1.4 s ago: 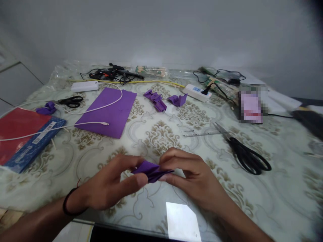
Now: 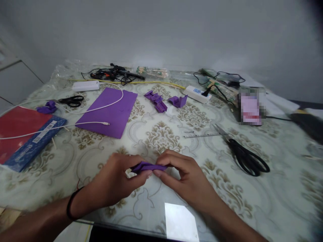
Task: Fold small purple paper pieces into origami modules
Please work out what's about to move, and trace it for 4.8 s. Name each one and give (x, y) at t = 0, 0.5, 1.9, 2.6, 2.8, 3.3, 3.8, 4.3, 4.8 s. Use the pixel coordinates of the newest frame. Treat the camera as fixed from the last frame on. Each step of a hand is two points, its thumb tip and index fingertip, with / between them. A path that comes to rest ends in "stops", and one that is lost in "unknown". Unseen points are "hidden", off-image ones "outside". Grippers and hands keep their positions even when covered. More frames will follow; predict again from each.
small purple folded origami paper: (149, 167) (148, 169) (155, 169) (156, 170) (155, 171) (156, 177) (157, 175) (157, 178) (159, 180)
left hand: (147, 170)/(144, 177) (148, 174)/(144, 182) (144, 169)/(162, 167) (150, 172)/(155, 172) (150, 171)/(151, 172) (152, 174)/(150, 173) (154, 181)/(159, 178) (155, 181)/(152, 179) (154, 180)/(149, 178)
right hand: (154, 167)/(157, 175) (159, 177)/(161, 179) (163, 166)/(158, 172) (165, 166)/(158, 170) (162, 175)/(158, 171) (163, 176)/(160, 174) (161, 178)/(161, 180) (162, 177)/(163, 178) (164, 175)/(168, 178)

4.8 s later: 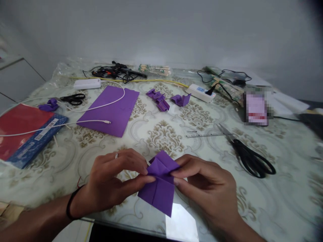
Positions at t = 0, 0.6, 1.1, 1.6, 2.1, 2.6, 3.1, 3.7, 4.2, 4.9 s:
small purple folded origami paper: (160, 181) (160, 184) (165, 177) (158, 178) (157, 183) (156, 181) (153, 179) (158, 175) (156, 178) (161, 172)
left hand: (156, 181)/(150, 178) (150, 179)/(145, 185) (138, 162)/(142, 151) (156, 182)/(153, 177) (153, 178)/(154, 182) (159, 183)/(154, 182) (155, 175)/(148, 185) (156, 174)/(152, 186) (159, 182)/(149, 187) (152, 165)/(142, 180)
right hand: (165, 175)/(170, 179) (168, 177)/(172, 183) (169, 170)/(182, 163) (164, 177)/(168, 166) (161, 185)/(163, 184) (157, 176)/(168, 190) (154, 173)/(163, 187) (157, 172)/(159, 179) (154, 175)/(163, 187) (159, 169)/(167, 179)

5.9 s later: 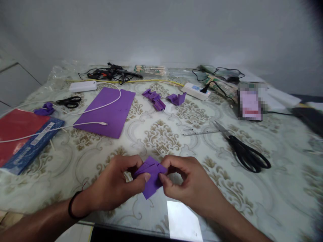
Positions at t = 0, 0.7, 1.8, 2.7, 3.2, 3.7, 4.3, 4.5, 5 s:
small purple folded origami paper: (151, 176) (156, 177) (152, 176) (147, 171) (151, 176) (149, 166) (148, 167) (148, 166) (149, 173)
left hand: (150, 176)/(141, 185) (153, 180)/(151, 185) (150, 166)/(145, 180) (144, 163)/(136, 165) (146, 175)/(145, 156) (143, 161)/(138, 156) (144, 169)/(150, 158) (141, 167)/(150, 157) (142, 163)/(150, 159)
right hand: (160, 176)/(163, 182) (160, 181)/(165, 190) (151, 174)/(160, 186) (158, 170)/(151, 169) (154, 169)/(149, 170) (154, 169)/(152, 154) (157, 165)/(153, 159) (160, 162)/(156, 164) (155, 165)/(152, 163)

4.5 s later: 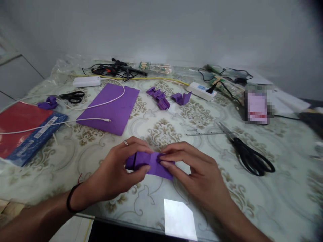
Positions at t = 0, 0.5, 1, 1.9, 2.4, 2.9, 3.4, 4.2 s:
small purple folded origami paper: (152, 164) (153, 170) (146, 157) (147, 154) (146, 155) (149, 157) (147, 161) (146, 157)
left hand: (145, 164)/(154, 155) (146, 161)/(155, 157) (139, 152)/(147, 143) (137, 153)/(146, 146) (140, 154)/(147, 146) (143, 153)/(147, 146) (135, 153)/(142, 149) (131, 152)/(138, 148)
right hand: (165, 161)/(161, 162) (160, 164)/(158, 161) (149, 167)/(151, 160) (160, 161)/(155, 156) (158, 163)/(150, 161) (147, 183)/(145, 165) (156, 176)/(164, 144) (143, 152)/(143, 149)

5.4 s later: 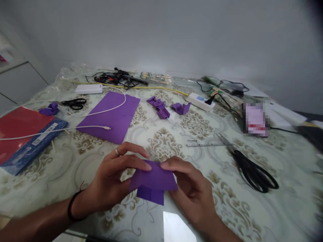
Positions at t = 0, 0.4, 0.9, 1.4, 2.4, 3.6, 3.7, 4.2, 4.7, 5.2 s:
small purple folded origami paper: (153, 180) (153, 185) (151, 184) (154, 177) (152, 190) (151, 183) (151, 180) (156, 182) (171, 202) (177, 207)
left hand: (144, 174)/(152, 172) (143, 179)/(150, 181) (136, 175)/(151, 180) unknown
right hand: (162, 176)/(159, 168) (177, 184)/(162, 176) (161, 171)/(161, 175) (165, 169)/(165, 171) (156, 172)/(157, 180) (156, 171)/(158, 174) (157, 171)/(160, 174) (167, 176)/(162, 173) (165, 183)/(162, 184) (168, 188)/(164, 188)

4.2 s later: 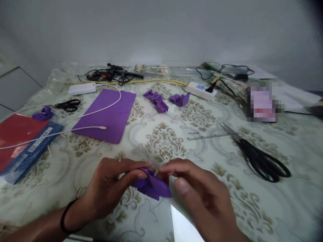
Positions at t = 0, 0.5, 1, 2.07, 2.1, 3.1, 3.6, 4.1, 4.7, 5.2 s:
small purple folded origami paper: (153, 184) (170, 206) (177, 210) (169, 201) (169, 201) (151, 183) (153, 187) (154, 197) (154, 194) (152, 179)
left hand: (148, 172)/(154, 166) (158, 185)/(170, 195) (157, 191)/(162, 187) (155, 190)/(162, 187) (155, 189)/(161, 187) (148, 173)/(147, 172) (147, 168)/(141, 187) (150, 174)/(135, 198) (147, 170)/(139, 191) (143, 163)/(141, 176)
right hand: (165, 176)/(159, 174) (164, 184)/(159, 186) (168, 189)/(161, 192) (162, 186)/(153, 190) (163, 187)/(154, 190) (156, 168)/(156, 176) (156, 168)/(160, 179) (151, 176)/(156, 185) (152, 172)/(158, 184) (158, 164)/(156, 167)

